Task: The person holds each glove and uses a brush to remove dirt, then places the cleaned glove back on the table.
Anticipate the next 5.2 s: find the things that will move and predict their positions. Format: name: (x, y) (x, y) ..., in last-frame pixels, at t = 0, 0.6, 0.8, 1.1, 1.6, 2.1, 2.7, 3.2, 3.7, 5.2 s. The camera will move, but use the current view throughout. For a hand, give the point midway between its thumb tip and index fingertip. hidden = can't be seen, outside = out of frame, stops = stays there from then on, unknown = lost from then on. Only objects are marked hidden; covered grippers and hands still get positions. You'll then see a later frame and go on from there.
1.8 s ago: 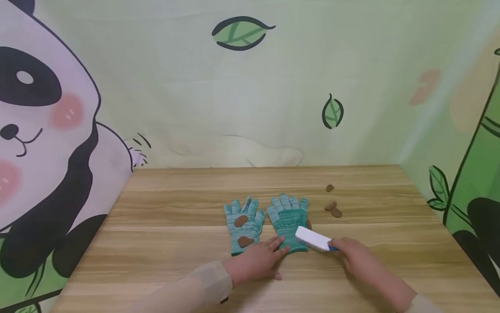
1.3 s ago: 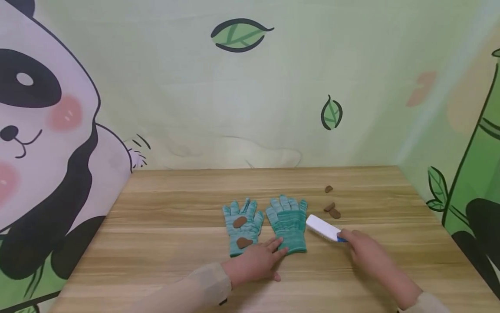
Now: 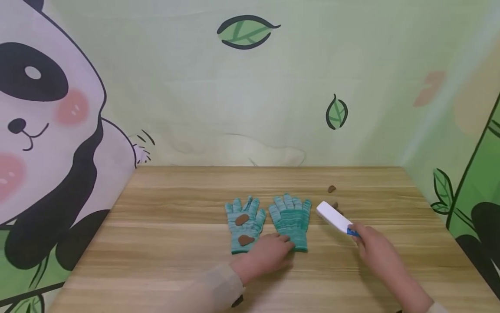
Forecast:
white brush with blue handle: (338, 221) (336, 230) (335, 233) (334, 231) (315, 224) (281, 221) (273, 212) (270, 206) (262, 210) (260, 211)
left hand: (287, 248) (290, 243) (291, 244) (297, 247) (252, 239) (233, 238) (234, 235) (238, 232) stops
right hand: (341, 228) (338, 237) (337, 240) (336, 237) (319, 230) (288, 223) (281, 213) (278, 207) (269, 210) (266, 210)

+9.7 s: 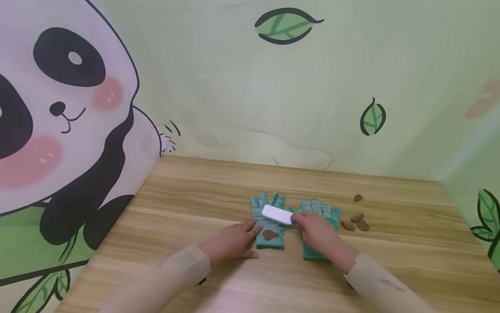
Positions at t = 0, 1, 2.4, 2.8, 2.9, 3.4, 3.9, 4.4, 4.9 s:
white brush with blue handle: (282, 217) (282, 214) (282, 212) (306, 205) (294, 206) (301, 203) (292, 210) (288, 217) (277, 235)
right hand: (290, 218) (290, 216) (291, 215) (306, 209) (301, 211) (305, 206) (298, 212) (294, 219) (287, 235)

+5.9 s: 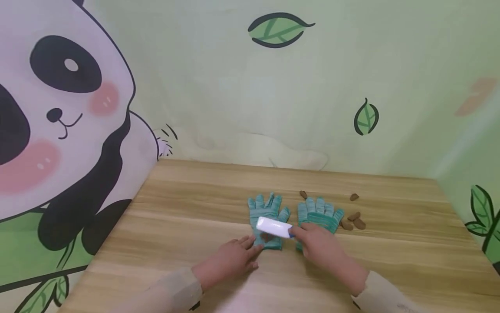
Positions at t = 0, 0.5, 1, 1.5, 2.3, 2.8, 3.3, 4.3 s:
white brush with blue handle: (279, 229) (286, 228) (287, 234) (290, 239) (305, 228) (310, 227) (316, 215) (304, 220)
teal knit glove: (268, 218) (266, 221) (269, 221) (267, 221) (268, 222) (263, 210) (259, 199) (264, 226)
brown dirt clump: (267, 237) (277, 235) hidden hidden (293, 230) stops
left hand: (256, 248) (256, 248) (255, 248) (255, 248) (264, 241) unknown
right hand: (289, 231) (293, 230) (294, 234) (296, 237) (310, 231) (314, 232) (319, 221) (307, 223)

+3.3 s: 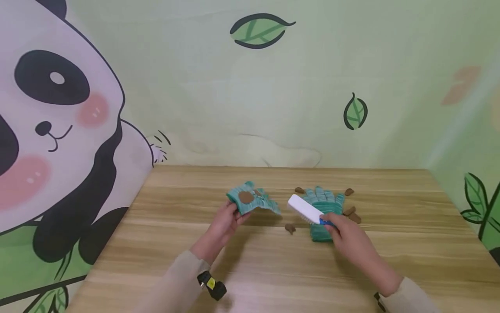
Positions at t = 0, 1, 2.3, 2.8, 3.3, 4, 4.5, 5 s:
white brush with blue handle: (310, 212) (299, 218) (295, 209) (274, 215) (275, 215) (275, 217) (273, 216) (280, 207)
teal knit glove: (253, 199) (259, 226) hidden (265, 223) stops
left hand: (242, 199) (253, 245) unknown
right hand: (314, 218) (302, 221) (299, 212) (281, 216) (281, 217) (282, 218) (282, 215) (286, 212)

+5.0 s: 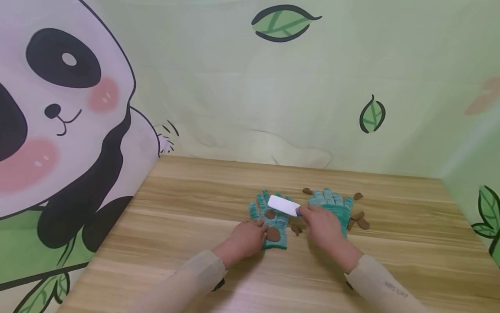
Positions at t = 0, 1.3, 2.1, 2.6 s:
white brush with blue handle: (288, 207) hidden (282, 218) (283, 218)

